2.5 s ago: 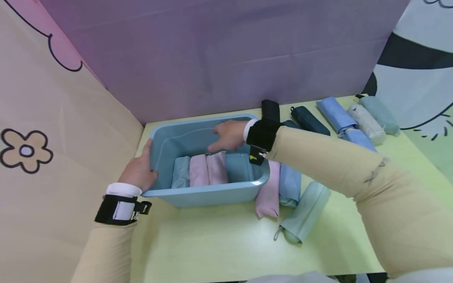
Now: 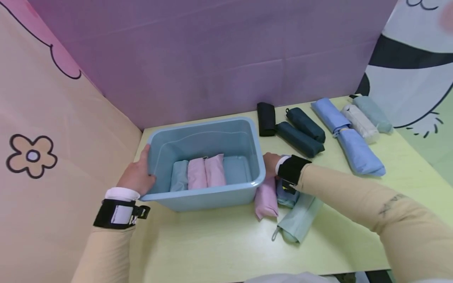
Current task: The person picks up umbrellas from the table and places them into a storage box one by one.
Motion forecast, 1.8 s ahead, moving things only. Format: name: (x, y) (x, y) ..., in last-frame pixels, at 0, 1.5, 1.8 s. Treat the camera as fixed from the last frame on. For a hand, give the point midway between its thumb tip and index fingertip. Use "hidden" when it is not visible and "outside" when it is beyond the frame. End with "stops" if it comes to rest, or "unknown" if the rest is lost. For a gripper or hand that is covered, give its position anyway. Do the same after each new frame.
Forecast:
pink folded umbrella: (266, 193) (275, 170) (280, 153)
right hand: (262, 172) (266, 147) (274, 132)

